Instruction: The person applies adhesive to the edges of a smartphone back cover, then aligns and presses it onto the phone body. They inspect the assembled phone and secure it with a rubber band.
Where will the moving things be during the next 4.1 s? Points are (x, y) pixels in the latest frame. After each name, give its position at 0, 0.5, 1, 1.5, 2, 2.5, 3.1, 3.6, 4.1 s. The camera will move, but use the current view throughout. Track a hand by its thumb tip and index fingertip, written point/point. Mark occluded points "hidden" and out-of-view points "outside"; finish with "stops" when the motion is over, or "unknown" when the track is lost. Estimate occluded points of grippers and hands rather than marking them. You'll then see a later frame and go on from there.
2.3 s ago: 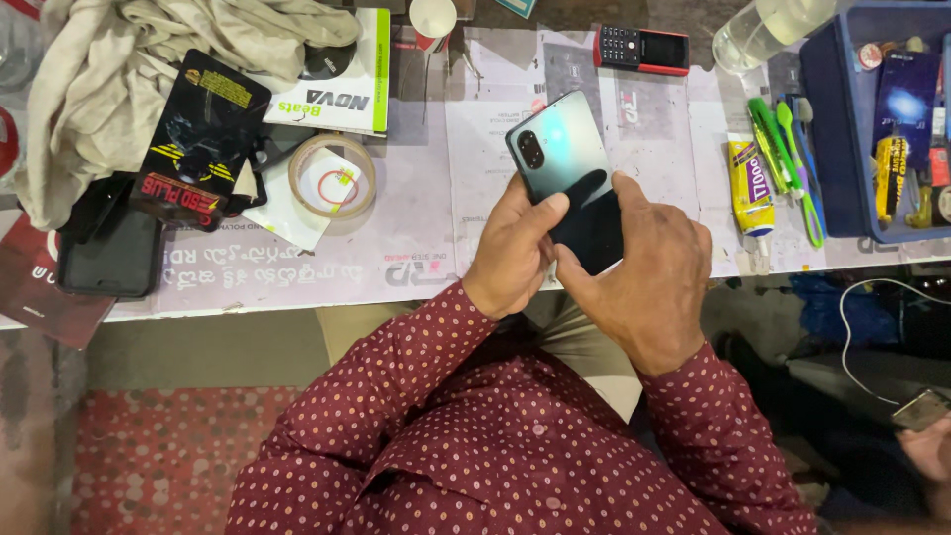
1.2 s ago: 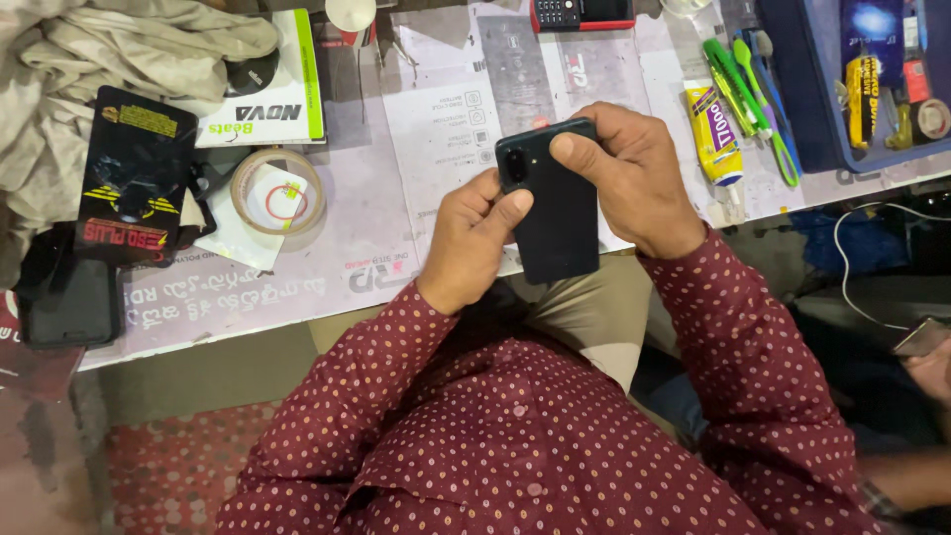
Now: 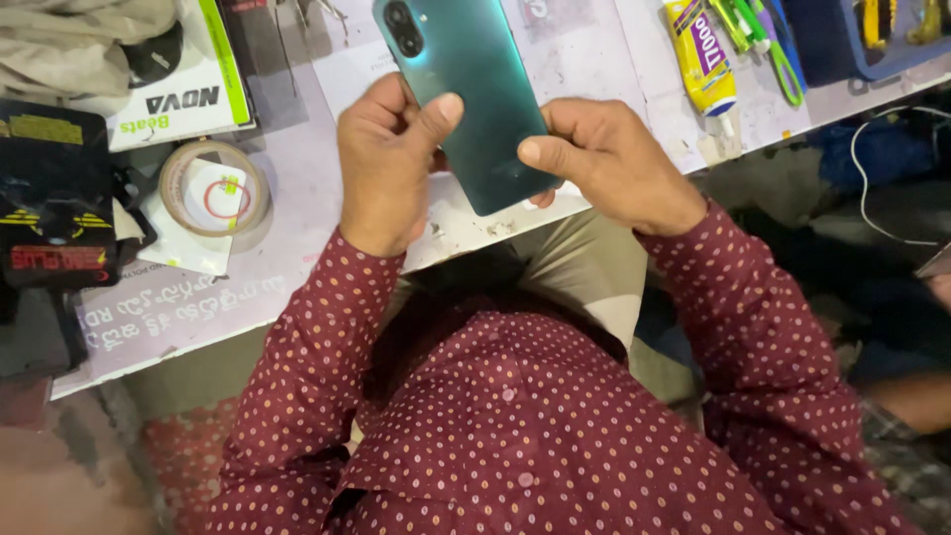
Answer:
teal smartphone with printed screen film: (470, 92) (460, 53) (494, 78) (497, 86) (452, 94) (500, 129) (499, 134) (518, 135) (468, 43)
left hand: (454, 99)/(455, 102) (451, 95)/(424, 50) (490, 78)/(490, 7) (504, 104)/(480, 102) (460, 94)/(474, 33) (484, 137)/(478, 111) (461, 112)/(464, 88) (488, 113)/(488, 96) (470, 94)/(464, 81)
right hand: (525, 153)/(512, 156) (512, 147)/(512, 130) (540, 165)/(600, 99) (552, 163)/(538, 132) (490, 216)/(480, 167) (530, 97)/(534, 73) (510, 110)/(517, 90) (526, 67)/(534, 73) (503, 106)/(497, 91)

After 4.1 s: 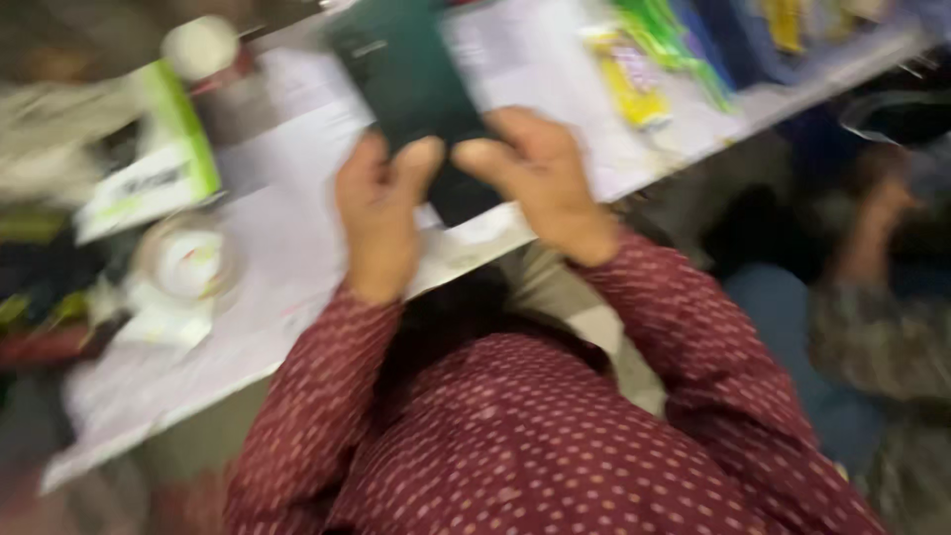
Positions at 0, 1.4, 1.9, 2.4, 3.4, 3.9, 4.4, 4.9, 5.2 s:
teal smartphone with printed screen film: (419, 104) (418, 124) (425, 161) (422, 189) (441, 202) (377, 142) (422, 184) (444, 232) (461, 235)
left hand: (425, 147)/(421, 136) (435, 180)/(432, 166) (410, 184)/(417, 150) (401, 188)/(419, 158) (423, 183)/(430, 151) (360, 151)/(362, 124) (397, 190)/(405, 150) (431, 229)/(440, 200) (445, 231)/(454, 214)
right hand: (455, 155)/(451, 142) (481, 200)/(470, 188) (492, 211)/(464, 196) (477, 241)/(456, 233) (450, 142)/(447, 146) (460, 212)/(455, 212) (472, 204)/(476, 161) (434, 177)/(399, 172) (445, 139)/(437, 141)

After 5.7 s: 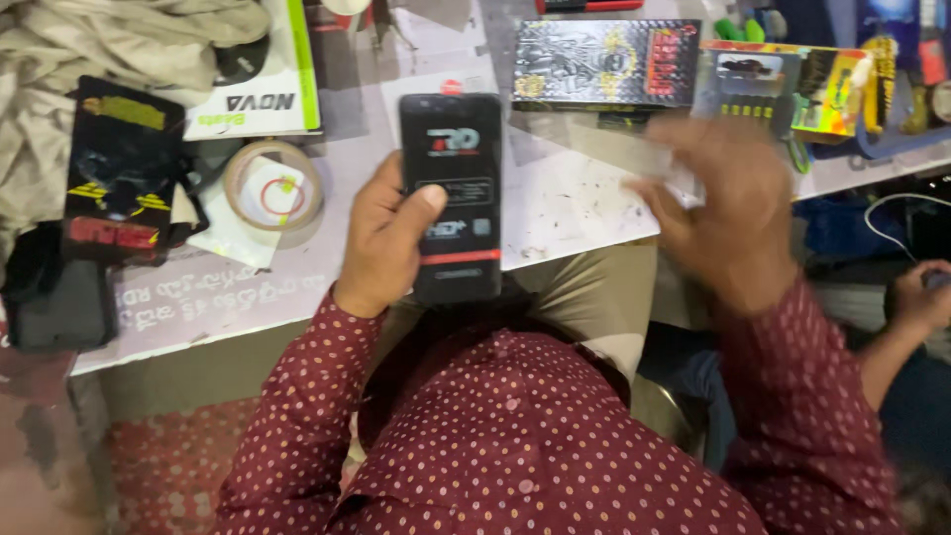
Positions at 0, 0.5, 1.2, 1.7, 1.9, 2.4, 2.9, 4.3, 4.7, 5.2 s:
teal smartphone with printed screen film: (453, 196) (463, 176) (494, 177) (523, 197) (512, 205) (466, 128) (424, 144) (467, 156) (520, 157) (519, 164)
left hand: (436, 194)/(451, 167) (450, 177)/(453, 159) (481, 182)/(482, 159) (504, 192)/(510, 174) (494, 165)/(500, 145) (439, 115)/(446, 98) (415, 143)/(440, 61) (477, 163)/(490, 85) (487, 144)/(489, 132) (491, 147)/(492, 147)
right hand: (621, 179)/(652, 125) (597, 130)/(639, 6) (518, 134)/(535, 153) (557, 116)/(545, 145) (537, 128)/(522, 146) (520, 185)/(504, 168) (503, 251)/(508, 207) (491, 276)/(514, 220) (553, 224)/(539, 194) (548, 209)/(531, 195)

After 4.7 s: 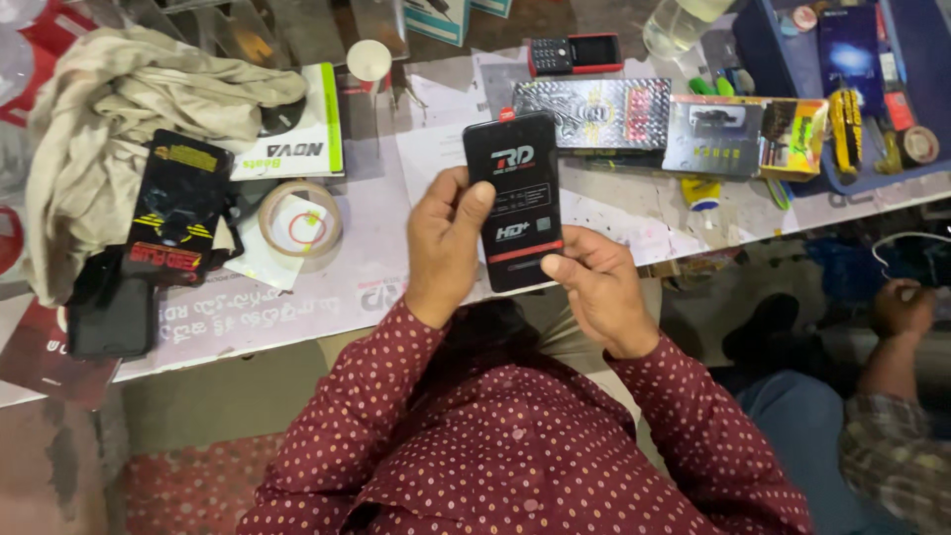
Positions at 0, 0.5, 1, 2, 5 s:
teal smartphone with printed screen film: (517, 204) (517, 210) (520, 210) (498, 202) (455, 215)
left hand: (488, 193)/(490, 183) (492, 195)/(493, 196) (495, 196)/(495, 194) (492, 207)/(491, 185) (450, 210)/(449, 196)
right hand: (549, 262)/(535, 236) (544, 250)/(529, 237) (545, 251)/(532, 240) (531, 249)/(520, 241) (876, 250)/(850, 238)

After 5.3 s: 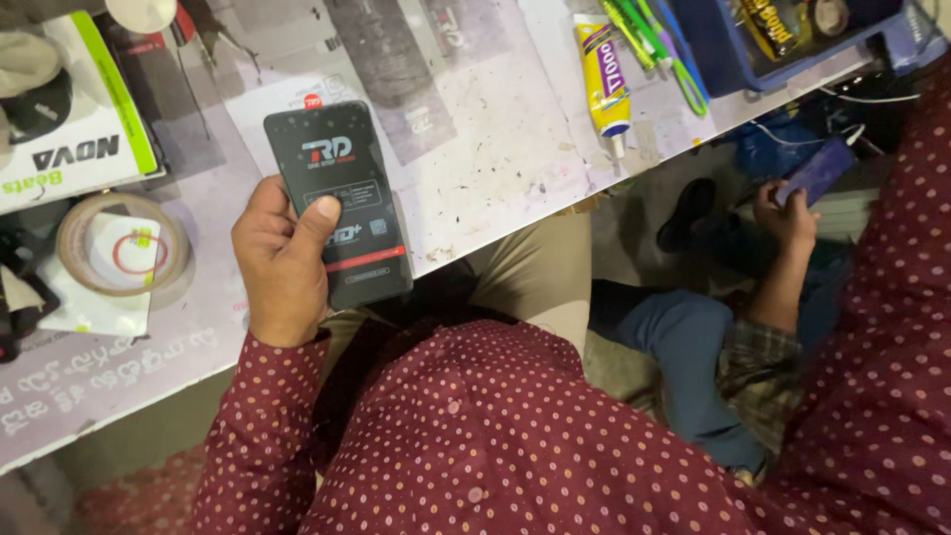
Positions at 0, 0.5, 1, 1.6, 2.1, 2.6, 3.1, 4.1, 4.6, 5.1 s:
teal smartphone with printed screen film: (339, 204) (344, 207) (344, 210) (356, 177) (357, 203) (363, 207) (381, 210) (390, 200) (393, 202) (406, 221)
left hand: (329, 200)/(327, 180) (332, 200)/(330, 178) (336, 206)/(333, 187) (355, 184)/(349, 162) (344, 194)/(343, 185) (355, 200)/(354, 185) (363, 206)/(365, 187) (366, 208)/(369, 186) (368, 204)/(373, 182) (390, 219)/(393, 195)
right hand: (812, 156)/(792, 150) (811, 144)/(782, 138) (753, 144)/(765, 133) (721, 194)/(695, 202) (685, 111)/(705, 107) (394, 155)/(381, 146) (402, 151)/(390, 143) (548, 210)/(548, 177) (555, 277)/(555, 242) (569, 252)/(576, 211)

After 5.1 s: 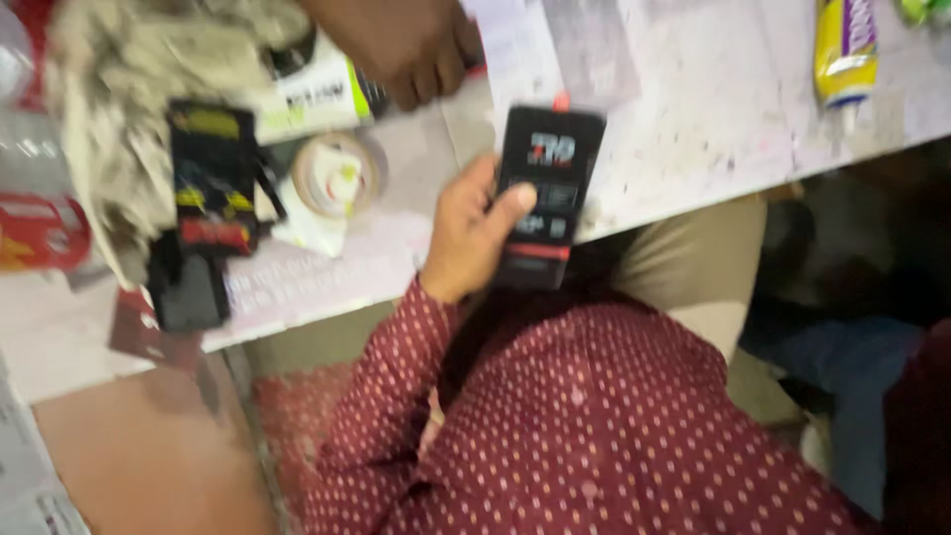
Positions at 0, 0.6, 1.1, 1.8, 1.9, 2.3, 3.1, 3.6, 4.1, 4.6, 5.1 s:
teal smartphone with printed screen film: (544, 196) (527, 173) (539, 183) (529, 114) (521, 124) (521, 100) (511, 123) (549, 140) (559, 135) (590, 114) (574, 101)
yellow rubber band: hidden hidden hidden hidden hidden hidden hidden hidden (715, 42) (619, 94) (640, 100)
left hand: (530, 193)/(535, 169) (515, 173)/(518, 154) (527, 181)/(530, 163) (516, 113)/(514, 74) (522, 111)/(518, 67) (522, 100)/(514, 61) (515, 102)/(505, 77) (550, 126)/(544, 73) (560, 128)/(571, 111) (609, 108)/(603, 101) (575, 95)/(586, 41)
right hand: (726, 254)/(748, 208) (775, 302)/(802, 251) (574, 112)/(566, 131) (573, 192)/(564, 205) (581, 193)/(565, 210) (580, 180)/(560, 184) (627, 176)/(618, 173) (701, 66)/(703, 61) (728, 41)/(728, 31) (639, 86)/(625, 97) (623, 91)/(629, 94)

